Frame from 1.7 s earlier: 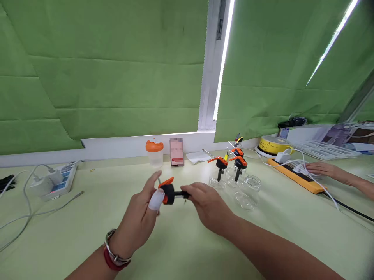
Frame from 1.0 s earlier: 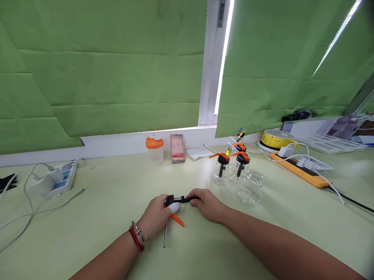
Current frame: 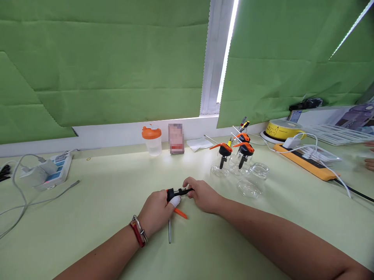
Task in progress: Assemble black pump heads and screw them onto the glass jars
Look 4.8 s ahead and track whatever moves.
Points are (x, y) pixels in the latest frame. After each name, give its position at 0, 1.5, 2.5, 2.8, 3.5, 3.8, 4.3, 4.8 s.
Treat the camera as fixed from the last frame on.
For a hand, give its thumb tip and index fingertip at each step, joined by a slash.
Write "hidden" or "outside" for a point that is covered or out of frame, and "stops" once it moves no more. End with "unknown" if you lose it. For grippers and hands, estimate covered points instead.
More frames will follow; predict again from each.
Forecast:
black pump head with metal spout: (171, 194) (169, 193) (166, 192) (164, 190) (160, 189) (159, 188) (159, 188) (164, 185)
black pump cylinder: (186, 191) (186, 190) (187, 190) (198, 185) (202, 181) (203, 181) (208, 184) (198, 190)
orange pump lever: (181, 213) (178, 212) (175, 211) (171, 209) (160, 200) (156, 196) (156, 196) (167, 203)
metal piston rod: (176, 191) (176, 190) (175, 190) (173, 186) (169, 183) stops
left hand: (177, 197)/(169, 207) (176, 196)/(167, 205) (174, 194)/(165, 204) (171, 191)/(162, 201) (182, 203)/(181, 189) (198, 214)/(199, 194) (197, 212)/(200, 193) (165, 185)/(170, 180)
right hand: (192, 194)/(184, 190) (191, 193)/(184, 190) (192, 193)/(186, 190) (198, 189)/(194, 187) (199, 181)/(199, 183) (200, 181)/(199, 184) (207, 188)/(204, 185) (198, 197)/(194, 192)

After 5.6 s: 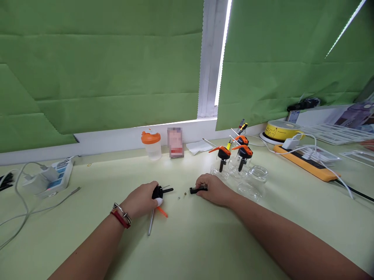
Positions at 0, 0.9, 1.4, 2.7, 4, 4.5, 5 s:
black pump head with metal spout: (158, 192) (168, 200) (167, 203) (159, 191) (126, 182) (126, 192) (110, 200)
orange pump lever: (162, 212) (151, 220) (145, 225) (141, 219) (148, 221) stops
metal piston rod: (166, 187) (180, 208) hidden (168, 206) (168, 202) (168, 202) hidden
black pump head with orange lever: (224, 153) (224, 153) (224, 153) (224, 153) (221, 152) (225, 147) (171, 195)
clear glass jar: (220, 170) (220, 170) (220, 170) (220, 170) (217, 171) (223, 170) (172, 241)
black pump cylinder: (221, 166) (221, 166) (221, 166) (221, 166) hidden (224, 165) (170, 235)
left hand: (159, 199)/(158, 196) (166, 207)/(171, 199) (164, 210)/(168, 203) (159, 198)/(162, 191) (133, 187)/(130, 186) (134, 193)/(132, 181) (190, 224)/(177, 173)
right hand: (199, 192)/(197, 190) (181, 207)/(183, 217) (173, 208)/(182, 218) (166, 196)/(171, 208) (210, 154)/(212, 144) (216, 151)/(223, 138) (180, 184)/(178, 174)

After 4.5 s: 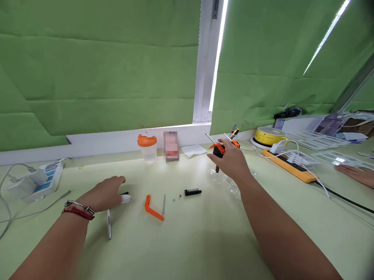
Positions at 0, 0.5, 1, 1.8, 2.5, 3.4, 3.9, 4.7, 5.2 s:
black pump head with metal spout: (122, 195) (108, 201) stops
black pump head with orange lever: (219, 151) (167, 196) (154, 204) (148, 196) (146, 192) (137, 186) (127, 176) (139, 184) (139, 182)
clear glass jar: (217, 173) (166, 244) (158, 252) (149, 249) (146, 244) (142, 230) (164, 189) (170, 181) (170, 181)
black pump cylinder: (217, 168) (166, 236) (158, 242) (150, 237) (147, 234) (143, 223) (163, 187) (166, 181) (165, 181)
left hand: (130, 196)/(127, 184) (186, 221)/(174, 174) (154, 229)/(172, 188) (146, 202)/(166, 182) (143, 196)/(163, 183) (135, 187)/(153, 179) (135, 174)/(138, 161) (142, 171)/(141, 182) (140, 171)/(141, 180)
right hand: (210, 154)/(217, 142) (177, 184)/(175, 176) (188, 166)/(190, 181) (187, 168)/(187, 176) (186, 171)/(183, 176) (184, 203)/(183, 207) (183, 176)/(167, 181) (179, 187)/(176, 166) (180, 181)/(177, 165)

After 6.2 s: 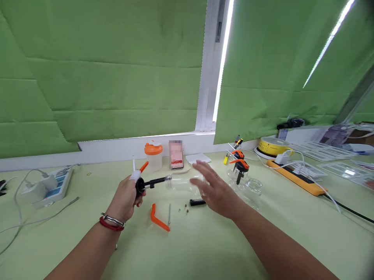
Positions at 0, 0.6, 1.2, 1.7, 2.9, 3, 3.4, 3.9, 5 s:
black pump head with orange lever: (140, 185) (143, 185) (148, 187) (149, 189) (172, 227) (171, 232) (174, 228) (171, 221) (170, 219)
clear glass jar: (188, 184) (217, 181) (222, 185) (227, 177) (230, 186) stops
black pump cylinder: (158, 181) (164, 180) (170, 183) (172, 186) (195, 227) (193, 232) (189, 226) (185, 220) (185, 219)
left hand: (142, 175)/(141, 184) (146, 175)/(146, 183) (152, 176)/(152, 184) (154, 178)/(154, 184) (187, 235)/(182, 227) (186, 242)/(179, 239) (183, 228)/(174, 238) (182, 218)/(172, 231) (181, 214)/(171, 229)
right hand: (201, 189)/(191, 183) (215, 190)/(225, 176) (222, 195)/(234, 176) (219, 190)/(210, 186) (201, 231)/(197, 235) (200, 234)/(193, 229) (195, 232)/(187, 223) (190, 223)/(187, 218) (189, 222)/(186, 218)

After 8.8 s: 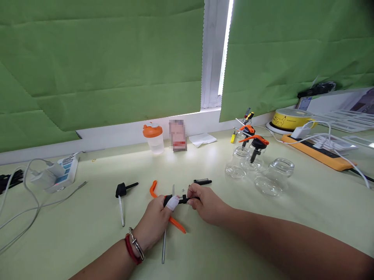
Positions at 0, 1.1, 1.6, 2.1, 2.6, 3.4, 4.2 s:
black pump head with orange lever: (168, 201) (191, 233) stops
black pump cylinder: (188, 199) (206, 189) (208, 187) (209, 188) (214, 182) (211, 183) (222, 195)
left hand: (179, 196)/(170, 210) (199, 233)/(202, 215) (209, 216)/(203, 214) (213, 230)/(207, 214) (212, 230)/(209, 206) (211, 230)/(205, 213) (207, 227)/(203, 216)
right hand: (192, 202)/(191, 201) (205, 186)/(208, 189) (208, 186)/(209, 188) (208, 191)/(209, 190) (211, 185)/(214, 184) (209, 184)/(210, 186) (219, 191)/(221, 189)

